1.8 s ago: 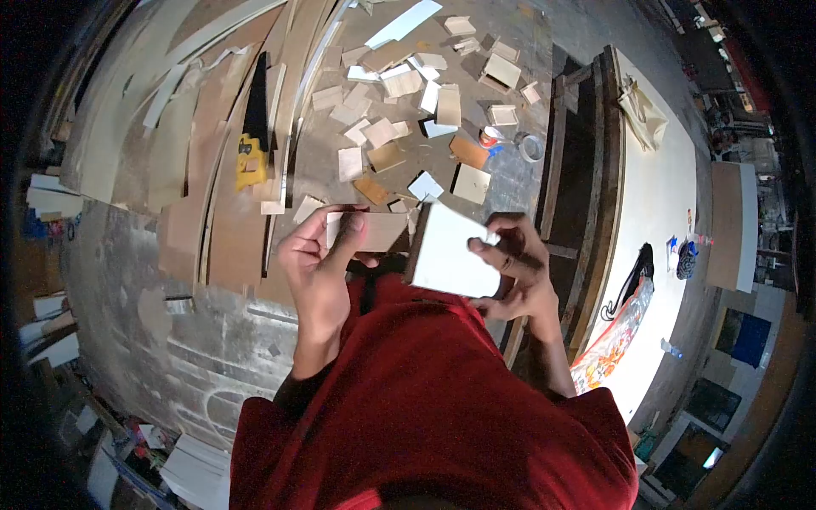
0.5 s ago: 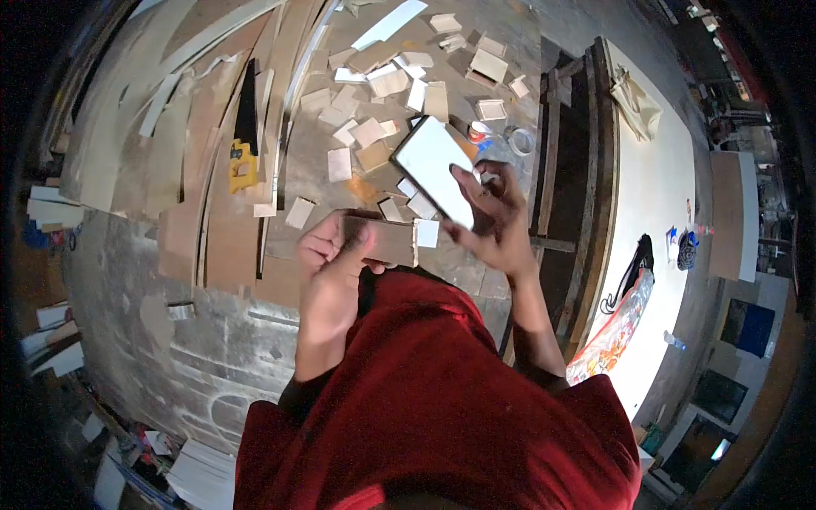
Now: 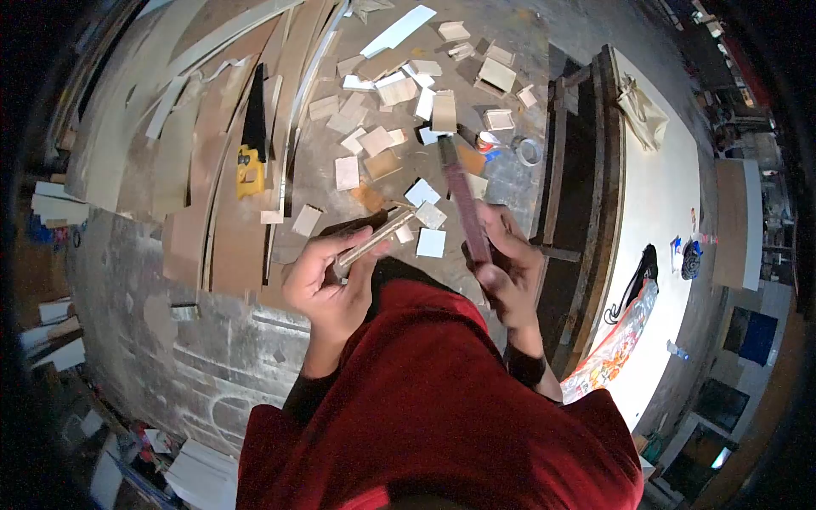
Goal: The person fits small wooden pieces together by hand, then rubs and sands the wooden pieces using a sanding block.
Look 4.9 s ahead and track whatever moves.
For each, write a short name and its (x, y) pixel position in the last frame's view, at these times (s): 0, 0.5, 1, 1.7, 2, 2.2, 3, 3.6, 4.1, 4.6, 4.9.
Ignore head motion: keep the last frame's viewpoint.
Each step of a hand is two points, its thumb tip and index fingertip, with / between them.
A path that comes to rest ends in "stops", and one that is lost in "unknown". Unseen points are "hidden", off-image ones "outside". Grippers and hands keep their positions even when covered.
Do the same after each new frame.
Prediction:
small plywood piece: (375, 238) (382, 254) (358, 236) (364, 271) (346, 239) (344, 227) (353, 258) (377, 288) (352, 244) (346, 233) (332, 229)
white sanding block: (464, 204) (435, 235) (426, 245) (430, 187) (409, 259) (422, 264) (409, 256) (424, 178) (435, 203) (412, 215) (390, 213)
left hand: (372, 245)/(361, 234) (381, 243)/(377, 241) (350, 235)/(344, 236) (351, 263)/(352, 247) (325, 233)/(342, 222) (317, 232)/(334, 222) (346, 255)/(353, 245) (367, 287)/(349, 278) (342, 254)/(326, 249) (350, 233)/(335, 221) (331, 226)/(328, 213)
right hand: (467, 275)/(466, 216) (445, 288)/(441, 228) (441, 324)/(439, 248) (444, 257)/(452, 193) (426, 320)/(420, 261) (442, 312)/(443, 264) (428, 303)/(428, 253) (452, 245)/(450, 180) (448, 269)/(454, 207) (418, 281)/(427, 212) (409, 290)/(407, 217)

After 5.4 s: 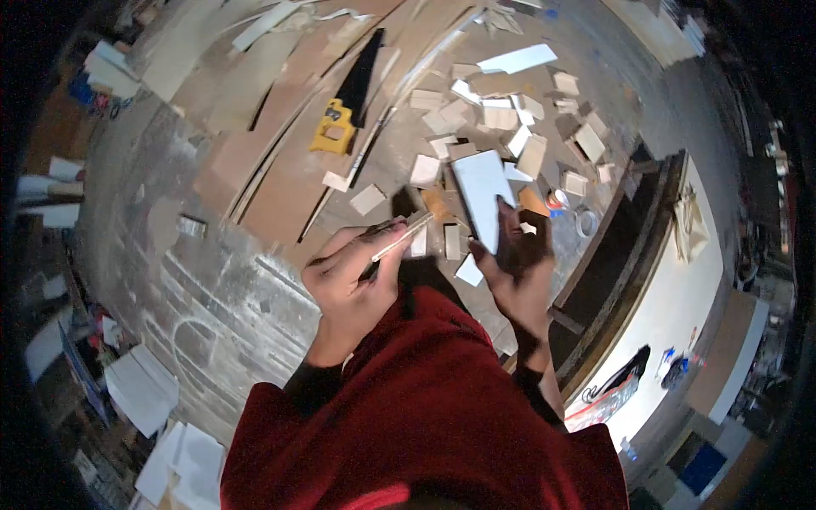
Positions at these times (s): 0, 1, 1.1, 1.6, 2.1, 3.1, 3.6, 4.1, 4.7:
small plywood piece: (402, 237) (286, 260) (284, 262) (271, 261) (362, 323) (447, 357) (451, 367) (464, 390) (482, 342)
white sanding block: (483, 199) (376, 214) (350, 229) (330, 271) (405, 261) (487, 269) (532, 266) (517, 351) (541, 334)
left hand: (397, 233)/(398, 221) (286, 267)/(269, 262) (284, 267)/(267, 262) (269, 263)/(254, 260) (340, 313)/(351, 301) (433, 353)/(437, 328) (449, 361)/(456, 341) (490, 377)/(483, 372) (501, 339)/(515, 329)
right hand: (474, 253)/(493, 215) (382, 262)/(385, 218) (361, 282)/(360, 235) (362, 310)/(346, 261) (438, 284)/(433, 243) (493, 313)/(515, 275) (521, 335)/(546, 273) (522, 403)/(551, 358) (535, 388)/(571, 342)

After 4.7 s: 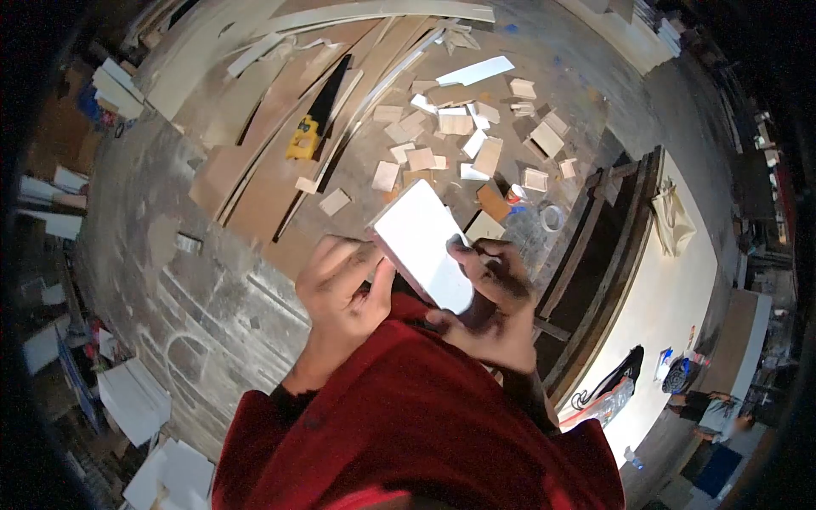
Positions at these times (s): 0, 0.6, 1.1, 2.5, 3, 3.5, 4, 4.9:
small plywood piece: (371, 257) (389, 223) (409, 259) (367, 264) (343, 252) (352, 253) (360, 258) (374, 266)
white sanding block: (425, 246) (478, 225) (458, 246) (427, 197) (428, 231) (403, 242) (386, 285) (404, 235)
left hand: (388, 254)/(391, 235) (379, 216)/(365, 185) (407, 227)/(418, 234) (347, 241)/(355, 255) (325, 234)/(331, 240) (340, 233)/(352, 236) (362, 243)/(385, 246) (358, 241)/(380, 283)
right hand: (435, 312)/(456, 252) (474, 271)/(493, 227) (447, 301)/(485, 236) (431, 250)/(447, 190) (423, 296)/(435, 224) (407, 309)/(410, 241) (419, 303)/(409, 278) (413, 294)/(425, 224)

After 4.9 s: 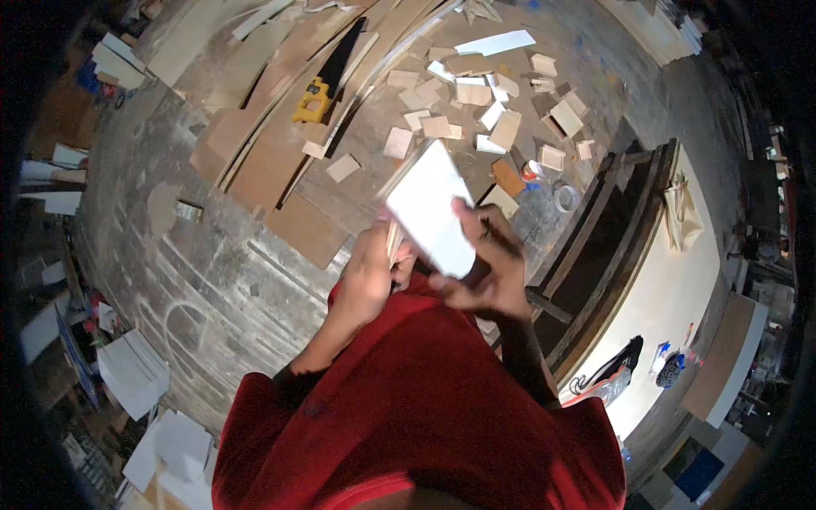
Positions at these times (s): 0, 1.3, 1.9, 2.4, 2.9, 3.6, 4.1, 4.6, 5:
small plywood piece: (393, 240) (395, 222) (395, 205) (373, 201) (364, 206) (363, 245) (386, 234) (422, 233) (444, 240)
white sanding block: (431, 208) (476, 178) (466, 174) (455, 177) (458, 219) (426, 226) (449, 211) (467, 236) (493, 196)
left hand: (376, 211)/(398, 259) (360, 196)/(397, 254) (377, 183)/(402, 186) (361, 206)/(363, 175) (365, 220)/(355, 187) (376, 251)/(346, 243) (382, 246)/(362, 226) (422, 236)/(421, 225) (432, 240)/(448, 227)
right hand: (437, 273)/(456, 197) (459, 227)/(492, 171) (456, 226)/(492, 163) (440, 228)/(478, 168) (458, 272)/(476, 204) (424, 304)/(450, 210) (436, 268)/(468, 200) (459, 280)/(489, 217) (474, 247)/(513, 190)

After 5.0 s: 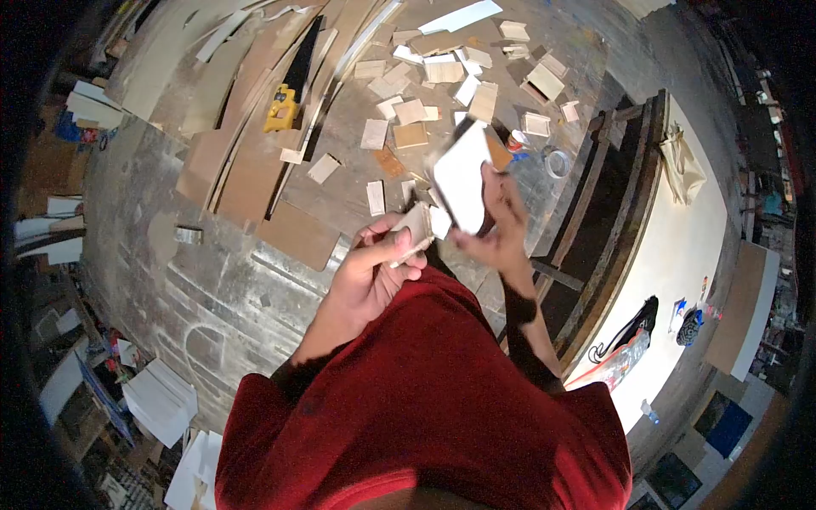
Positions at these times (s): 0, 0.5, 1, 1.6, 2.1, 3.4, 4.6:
small plywood piece: (411, 232) (407, 236) (407, 225) (402, 226) (407, 211) (370, 224) (379, 237)
white sanding block: (462, 176) (480, 171) (440, 197) (436, 234) (453, 201) (422, 216) (445, 203)
left hand: (396, 234)/(414, 217) (402, 223)/(414, 234) (391, 212)/(401, 227) (389, 203)/(401, 216) (391, 196)/(403, 208) (355, 219)/(340, 230) (362, 238)/(353, 247)
right hand: (451, 233)/(482, 166) (463, 223)/(498, 167) (436, 256)/(458, 189) (438, 270)/(451, 216) (458, 265)/(464, 198) (428, 259)/(443, 199) (448, 263)/(467, 197)

